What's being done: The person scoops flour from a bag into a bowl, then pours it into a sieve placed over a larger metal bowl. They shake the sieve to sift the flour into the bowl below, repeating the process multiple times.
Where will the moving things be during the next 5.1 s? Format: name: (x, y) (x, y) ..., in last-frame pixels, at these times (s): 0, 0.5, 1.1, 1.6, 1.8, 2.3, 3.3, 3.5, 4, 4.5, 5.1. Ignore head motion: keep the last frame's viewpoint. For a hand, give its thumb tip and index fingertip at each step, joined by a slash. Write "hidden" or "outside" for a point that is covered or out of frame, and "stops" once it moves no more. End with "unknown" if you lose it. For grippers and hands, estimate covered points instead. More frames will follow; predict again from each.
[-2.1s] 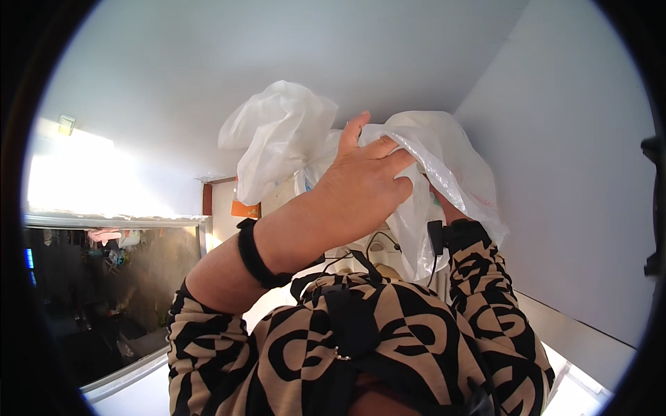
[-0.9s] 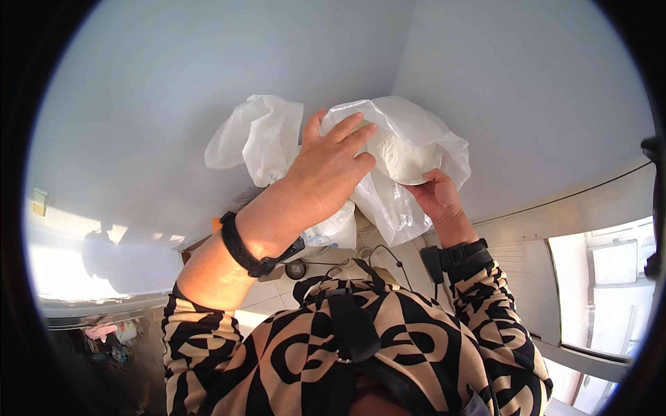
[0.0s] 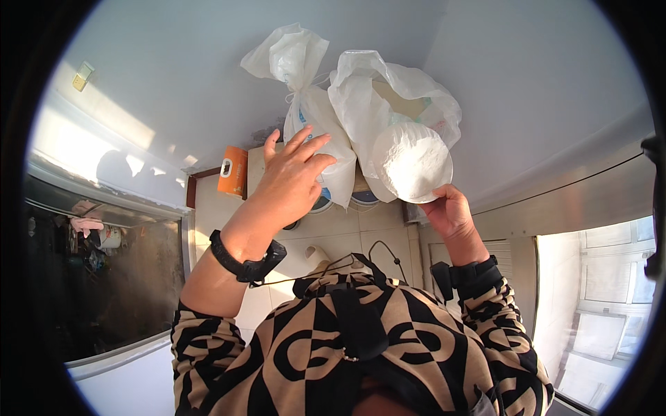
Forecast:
small white bowl: (413, 163) (324, 173) (157, 216) (112, 224) (101, 229) (84, 249) (81, 320) (86, 341) (112, 374) (121, 380) (119, 381)
left hand: (307, 178)/(327, 164) (219, 295)/(220, 282) (208, 360)/(206, 354) (190, 350)/(190, 348) (185, 346)/(186, 345) (158, 330)/(160, 330) (127, 337)/(131, 339) (126, 346)/(130, 349) (123, 347)/(127, 350) (114, 347)/(118, 349) (122, 376)/(126, 378)
right hand: (435, 188)/(423, 172) (355, 197)/(343, 170) (166, 222)/(165, 207) (115, 216)/(116, 217) (104, 221)/(105, 221) (85, 242)/(86, 243) (77, 308)/(80, 314) (82, 332)/(86, 337) (107, 371)/(110, 370) (119, 380)/(122, 383) (118, 377)/(119, 385)

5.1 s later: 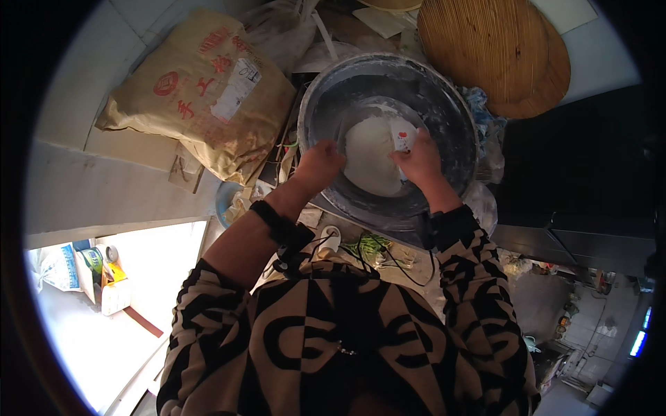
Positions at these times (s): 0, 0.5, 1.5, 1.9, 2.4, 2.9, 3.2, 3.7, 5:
small white bowl: (403, 144) (420, 134) (453, 151) (458, 153) (496, 170) (491, 166) (495, 174) (491, 177) (483, 173)
round metal sieve: (377, 147) (381, 148) (374, 128) (379, 132) (383, 141) (383, 136) (381, 126) (375, 105) (387, 138)
left hand: (338, 157)/(334, 150) (345, 160)/(333, 156) (347, 163)/(350, 161) (339, 161)/(343, 162) (336, 164)/(341, 166) (343, 169)/(345, 169) (343, 159)/(346, 158) (342, 147)/(344, 141) (341, 154)/(342, 151)
right hand: (392, 154)/(416, 131) (414, 144)/(434, 133) (466, 173)/(457, 162) (465, 177)/(457, 163) (492, 190)/(487, 181) (490, 190)/(486, 178) (493, 198)/(491, 187) (490, 201)/(488, 189) (475, 179)/(481, 176)

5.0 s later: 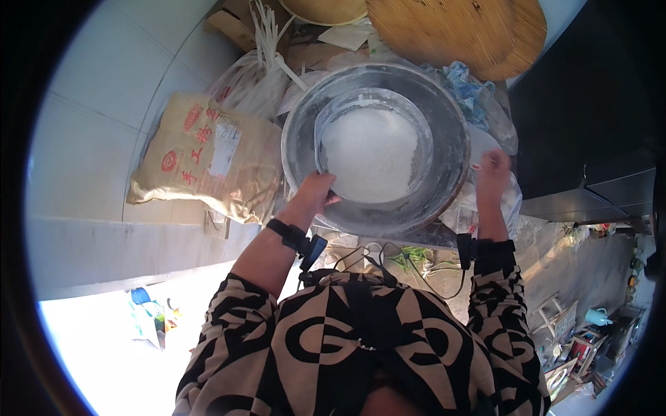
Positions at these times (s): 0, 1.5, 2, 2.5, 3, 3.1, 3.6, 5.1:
round metal sieve: (373, 147) (374, 138) (388, 138) (377, 136) (384, 139) (388, 137) (380, 134) (390, 126)
left hand: (334, 176)/(337, 172) (336, 167)/(332, 154) (333, 147)/(313, 145) (333, 165)/(321, 139) (338, 152)/(320, 142) (341, 154)/(320, 143) (337, 152)/(306, 136) (344, 140)/(316, 125)
right hand: (478, 158)/(486, 152) (415, 167)/(422, 156) (410, 177)/(423, 162) (420, 169)/(433, 151) (423, 177)/(436, 158) (419, 177)/(434, 159) (416, 171)/(434, 155) (408, 178)/(422, 164)

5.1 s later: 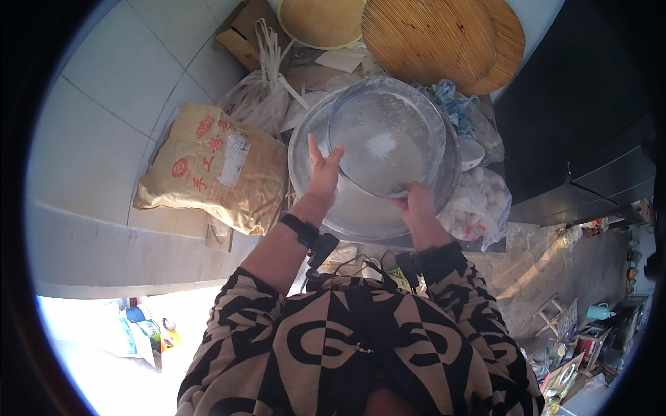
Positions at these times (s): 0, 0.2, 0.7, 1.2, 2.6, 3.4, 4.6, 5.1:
round metal sieve: (387, 138) (388, 139) (384, 131) (382, 135) (259, 287) (279, 285) (265, 291) (326, 175)
left hand: (349, 149)/(320, 138) (341, 146)/(315, 138) (320, 141)/(312, 132) (309, 155)/(296, 152) (235, 314)/(242, 308) (239, 299)/(249, 297) (240, 311)/(260, 305) (234, 317)/(256, 309)
right hand: (405, 187)/(417, 174) (406, 186)/(416, 174) (407, 185)/(412, 172) (423, 171)/(435, 151) (273, 313)/(263, 292) (278, 300)/(286, 287) (283, 316)/(283, 304) (335, 243)/(354, 237)

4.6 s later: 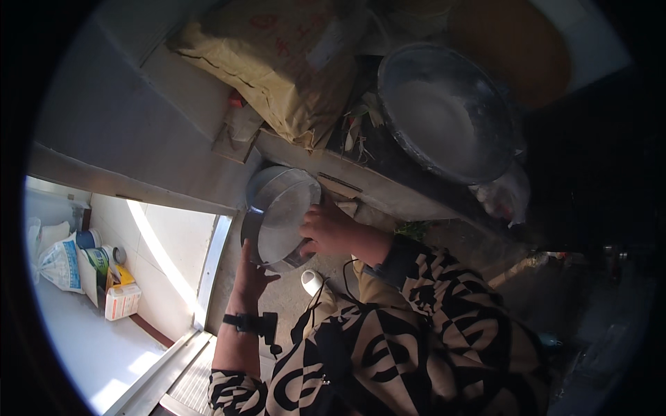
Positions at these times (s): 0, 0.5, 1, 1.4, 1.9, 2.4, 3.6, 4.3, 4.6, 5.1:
small white bowl: (512, 146) (512, 146) (512, 146) (500, 146) (529, 149) (375, 162) (85, 216) (55, 172) (39, 182) hidden
round metal sieve: (281, 220) (421, 104) (427, 119) (429, 124) (429, 124) hidden hidden hidden hidden hidden
left hand: (242, 241)/(261, 240) (242, 245)/(263, 241) (274, 242)/(283, 244) (263, 280)/(263, 283) (262, 313)/(261, 313) (231, 337)/(234, 334) (90, 280)/(97, 279) (49, 229)/(54, 231) (37, 224)/(45, 235) unknown
right hand: (308, 254)/(311, 237) (428, 167)/(445, 168) (429, 154)/(436, 155) (504, 145)/(499, 152) (513, 158)/(515, 150) (405, 187)/(393, 174) (86, 204)/(92, 207) (56, 162)/(60, 164) (39, 171)/(42, 174) unknown

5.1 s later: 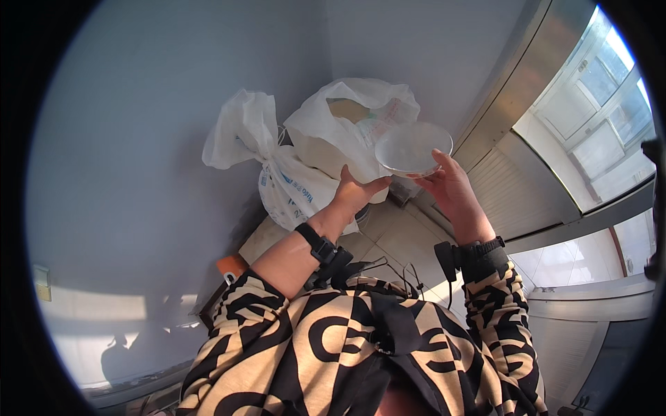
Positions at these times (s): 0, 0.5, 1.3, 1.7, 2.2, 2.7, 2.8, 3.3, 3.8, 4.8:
small white bowl: (414, 150) hidden hidden hidden (326, 140) (331, 133) (324, 133) (336, 128) (363, 126) (369, 207)
plain white plastic flour bag: (352, 135) (350, 133) (350, 127) (350, 125) (342, 127) (350, 127) (346, 126) (354, 130) (361, 139) (363, 155)
left hand: (390, 179)/(358, 168) (388, 150)/(355, 129) (330, 116)/(337, 115) (338, 114)/(344, 114) (332, 108)/(336, 112) (331, 117)/(335, 124) (332, 121)/(335, 127) (340, 151)/(341, 161) (354, 166)/(349, 168) (312, 342)/(309, 340)
right hand: (437, 151)/(425, 156) (359, 97)/(363, 101) (340, 122)/(336, 128) (337, 127)/(332, 132) (338, 126)/(330, 129) (340, 119)/(332, 123) (338, 119)/(331, 121) (355, 121)/(353, 126) (385, 137)/(373, 133) (404, 205)/(377, 195)

